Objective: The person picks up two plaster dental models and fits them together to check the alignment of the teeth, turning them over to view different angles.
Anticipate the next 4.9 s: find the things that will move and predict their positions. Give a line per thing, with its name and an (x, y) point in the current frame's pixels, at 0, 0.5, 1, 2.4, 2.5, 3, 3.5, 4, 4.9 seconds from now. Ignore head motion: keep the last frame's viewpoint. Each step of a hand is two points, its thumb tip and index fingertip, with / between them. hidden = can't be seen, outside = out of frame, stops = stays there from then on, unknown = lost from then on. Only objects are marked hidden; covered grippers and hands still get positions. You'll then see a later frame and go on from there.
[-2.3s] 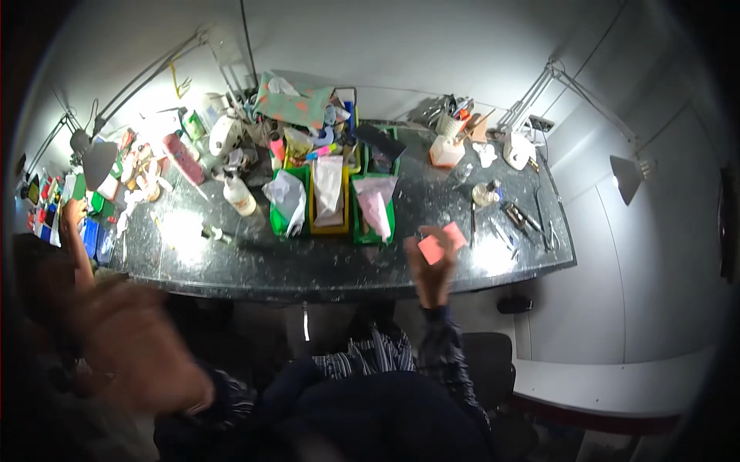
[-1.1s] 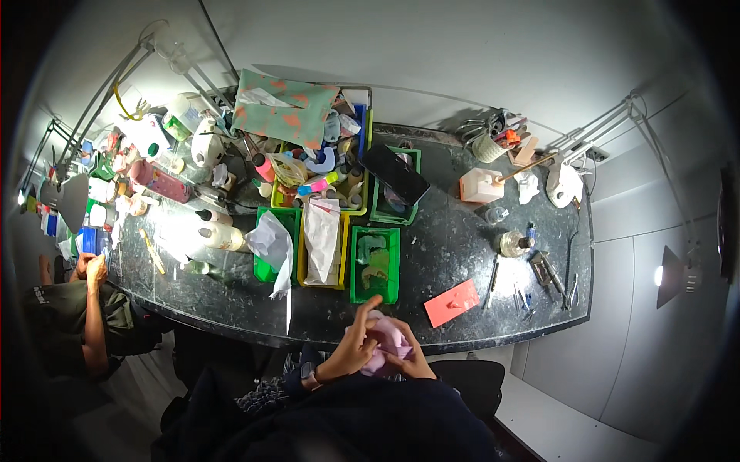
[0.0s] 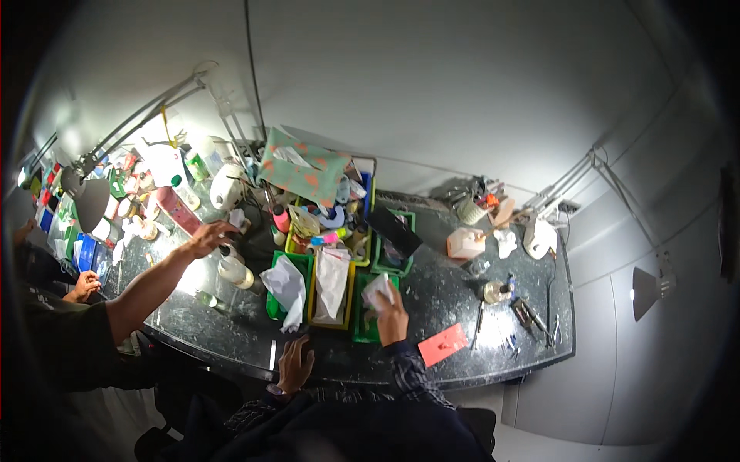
horseshoe-shaped lower plaster dental model: hidden hidden hidden hidden hidden (331, 314) (334, 308) (334, 310) (396, 346)
pale pink folded paper slip: (378, 292) (374, 291) (404, 295) stops
long white printed paper form: (331, 282) (331, 282) (331, 282) (322, 293) (312, 293) (258, 305) (258, 311) (258, 314) (277, 305)
green plastic bin: (375, 310) (378, 302) (375, 305) (404, 306) stops
small yellow plastic bin: (332, 293) (332, 293) (332, 293) (332, 293) (332, 293) (332, 293) (332, 293) (336, 318) (335, 316)
left hand: (311, 355)/(305, 337) (299, 356)/(294, 338) (299, 356)/(294, 338) (297, 322)/(281, 302) (285, 322)/(266, 302) (237, 337)/(210, 323) (232, 341)/(209, 325) (233, 342)/(211, 325) (248, 332)/(227, 315)
right hand: (384, 310)/(378, 294) (359, 330)/(366, 292) (367, 327)/(380, 296) (374, 342)/(378, 328) (376, 343)/(379, 328) (330, 343)/(331, 336) (329, 324)/(331, 322) (329, 321)/(337, 314) (372, 363)/(380, 355)

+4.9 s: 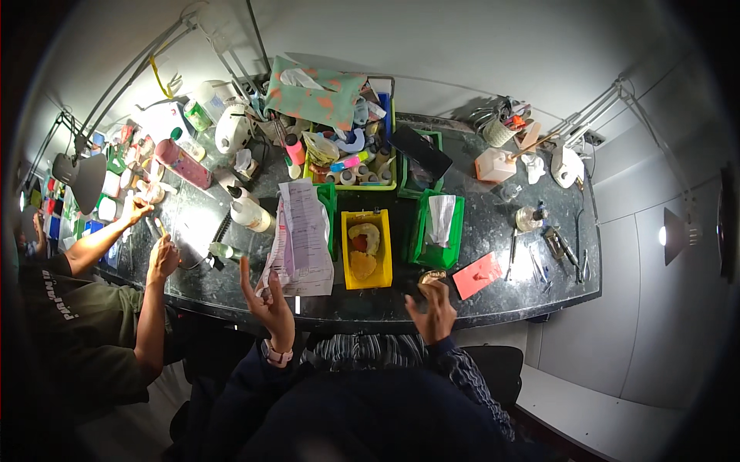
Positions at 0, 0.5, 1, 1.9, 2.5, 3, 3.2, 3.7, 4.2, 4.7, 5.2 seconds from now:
upper plaster dental model with palate: (363, 264) (361, 260) (377, 271) (415, 279) (415, 279) (415, 279) (411, 278) (401, 290) (398, 288) (394, 289) (409, 288)
long white printed paper form: (301, 239) (288, 249) (286, 254) (367, 226) (372, 215) stops
small yellow plastic bin: (367, 248) (367, 248) (367, 248) (372, 241) (371, 227) stops
left hand: (270, 276)/(245, 260) (262, 289)/(235, 273) (260, 292)/(232, 277) (377, 272)/(385, 241) (399, 232)/(379, 208) (396, 274)/(384, 261) (412, 286)/(404, 258) (404, 300)/(393, 266) (403, 293)/(392, 270) (403, 296)/(385, 272) (415, 296)/(394, 274)
right hand: (408, 297)/(417, 288) (362, 279)/(362, 277) (385, 277)/(384, 278) (451, 351)/(453, 347) (500, 363)/(504, 370) (430, 291)/(444, 271) (420, 290)/(440, 272) (423, 292)/(441, 272) (500, 334)/(502, 335) (466, 335)/(473, 324) (423, 290)/(425, 276)

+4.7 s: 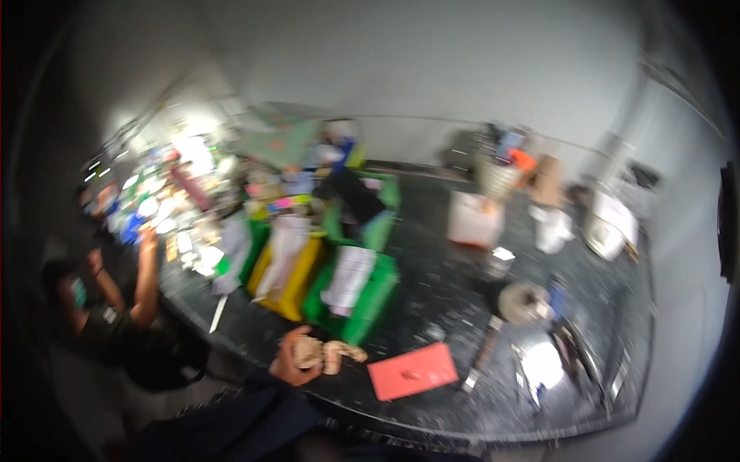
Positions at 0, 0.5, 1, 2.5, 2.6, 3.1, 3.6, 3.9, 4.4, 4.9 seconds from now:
upper plaster dental model with palate: (306, 351) (332, 358) (318, 358) (301, 415) (300, 411) (292, 405) (323, 401) (358, 401) (394, 392) (398, 382)
horseshoe-shaped lower plaster dental model: (340, 352) (340, 352) (340, 352) (340, 352) (340, 352) (340, 362) (378, 396) (396, 403) (439, 396) (470, 389)
left hand: (324, 365)/(306, 330) (342, 371)/(324, 338) (331, 372)/(312, 339) (350, 434)/(264, 393) (346, 434)/(262, 392) (333, 420)/(257, 383) (355, 421)/(294, 370) (392, 421)/(331, 365) (418, 411)/(362, 356) (364, 379)/(381, 353)
right hand: (441, 441)/(456, 431) (388, 374)/(397, 358) (405, 373)/(412, 359) (372, 406)/(391, 382) (364, 386)/(391, 359) (354, 379)/(368, 351) (379, 419)/(413, 377) (389, 432)/(423, 386) (485, 400)/(456, 372) (505, 386)/(479, 368)

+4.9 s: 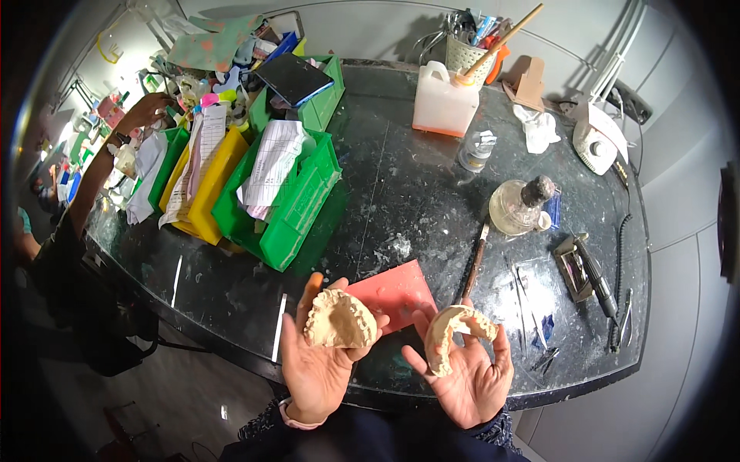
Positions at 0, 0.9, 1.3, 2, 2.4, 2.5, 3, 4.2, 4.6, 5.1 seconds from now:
upper plaster dental model with palate: (340, 321) (405, 352) (398, 355) (385, 352) (377, 353) (376, 352) (375, 376) (394, 391) (393, 379) (393, 361)
horseshoe-shaped lower plaster dental model: (454, 329) (427, 372) (419, 369) (407, 370) (406, 379) (409, 382) (384, 396) (400, 415) (398, 400) (389, 389)
left hand: (288, 317)/(313, 277) (402, 372)/(348, 288) (379, 370)/(316, 296) (363, 361)/(303, 286) (373, 391)/(296, 291) (389, 402)/(314, 291) (372, 429)/(354, 334) (369, 420)/(276, 318) (384, 412)/(269, 308) (397, 408)/(288, 295)
right hand: (501, 323)/(462, 298) (380, 419)/(455, 350) (384, 418)/(448, 347) (373, 403)/(410, 386) (381, 403)/(384, 418) (379, 399)/(382, 420) (383, 436)/(445, 359) (379, 437)/(409, 371) (374, 426)/(406, 353) (414, 420)/(414, 333)

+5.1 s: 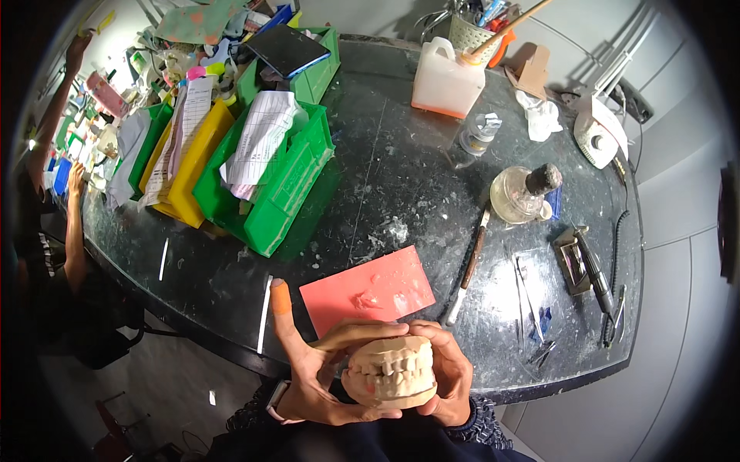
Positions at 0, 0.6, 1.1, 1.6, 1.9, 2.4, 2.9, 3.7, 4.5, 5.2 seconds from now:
upper plaster dental model with palate: (391, 357) (387, 360) (378, 364) (379, 361) (381, 363) (383, 368) (378, 372) (399, 364) (400, 364) (403, 379)
horseshoe-shaped lower plaster dental model: (390, 390) (388, 393) (384, 398) (387, 395) (387, 398) (389, 403) (387, 405) (407, 395) (406, 397) (401, 411)
left hand: (395, 406)/(275, 285) (410, 395)/(272, 295) (403, 397)/(267, 310) (409, 385)/(301, 316) (396, 398)/(328, 312) (401, 400)/(334, 316) (410, 405)/(324, 343) (395, 407)/(317, 314) (394, 410)/(285, 303) (381, 412)/(271, 310)
right hand: (414, 419)/(412, 325) (428, 407)/(404, 322) (426, 406)/(405, 316) (427, 393)/(403, 315) (423, 413)/(402, 315) (424, 423)/(406, 326) (428, 414)/(401, 314) (394, 433)/(421, 330) (387, 431)/(408, 335) (375, 432)/(403, 360)

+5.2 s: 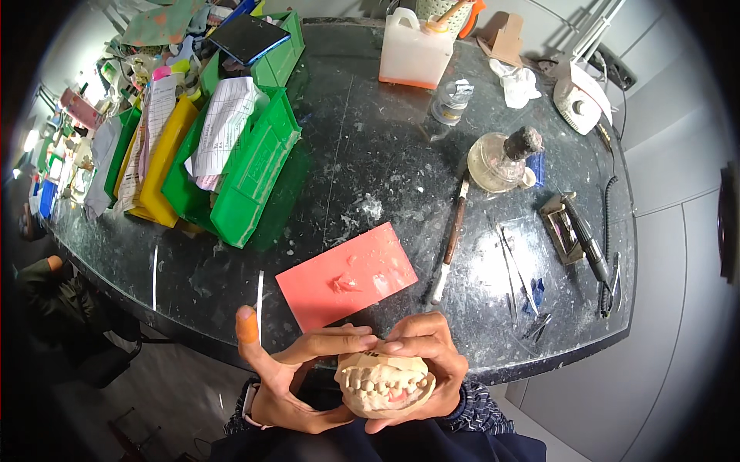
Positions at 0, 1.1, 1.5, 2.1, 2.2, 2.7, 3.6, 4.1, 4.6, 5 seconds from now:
upper plaster dental model with palate: (382, 368) (347, 370) (347, 355) (324, 341) (282, 315) (269, 305) (258, 289) stops
horseshoe-shaped lower plaster dental model: (388, 401) (384, 413) (378, 400) (396, 387) (380, 383) (383, 380) (377, 359) (364, 351) (346, 356) (366, 349)
left hand: (370, 402)/(239, 302) (360, 397)/(257, 298) (363, 390)/(256, 288) (274, 344)/(286, 258) (231, 330)/(240, 250) (281, 333)/(227, 277) (390, 426)/(287, 312) (399, 400)/(254, 313) (394, 392)/(225, 329) (366, 405)/(222, 312)
right hand: (365, 425)/(385, 345) (367, 417)/(393, 380) (369, 411)/(387, 379) (376, 409)/(409, 392) (377, 414)/(406, 416) (384, 414)/(394, 432) (377, 395)/(377, 412) (381, 390)/(397, 387) (394, 397)/(394, 385) (380, 371)/(410, 360)

